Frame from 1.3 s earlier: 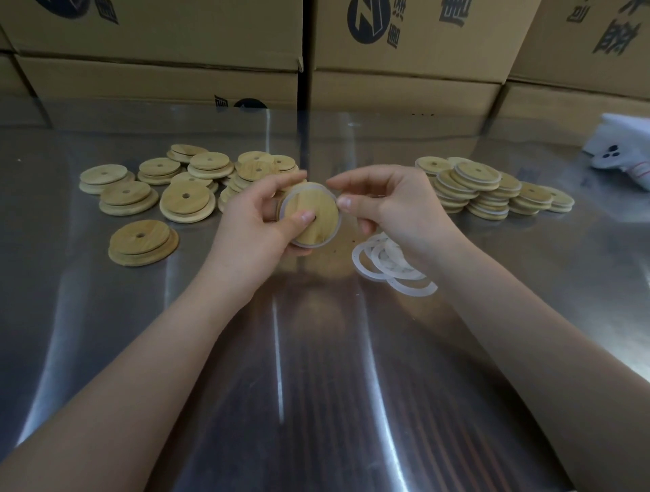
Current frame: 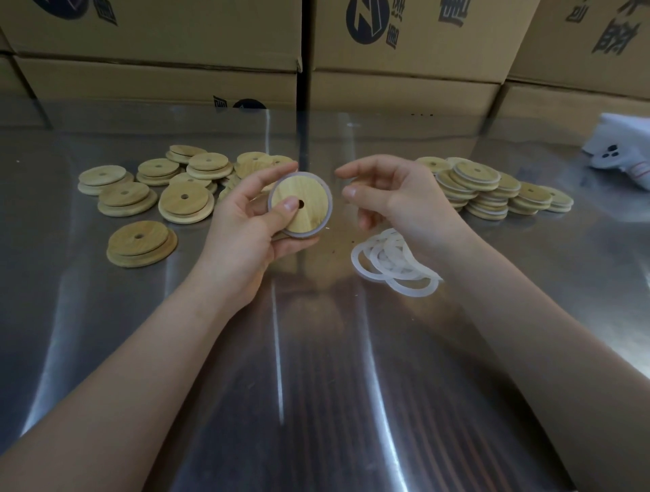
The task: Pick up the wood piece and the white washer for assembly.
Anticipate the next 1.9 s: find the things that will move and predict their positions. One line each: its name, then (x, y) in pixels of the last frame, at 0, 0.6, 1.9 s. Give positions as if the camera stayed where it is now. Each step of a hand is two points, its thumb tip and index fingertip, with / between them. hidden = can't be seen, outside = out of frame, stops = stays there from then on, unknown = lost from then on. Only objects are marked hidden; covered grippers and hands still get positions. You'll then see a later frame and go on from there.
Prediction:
round wooden lid with white ring: (301, 205) (300, 205) (338, 171)
left hand: (297, 204)/(300, 166) (295, 205)/(298, 172) (288, 188)/(295, 181)
right hand: (346, 192)/(339, 180) (334, 194)/(324, 188) (357, 169)/(347, 178)

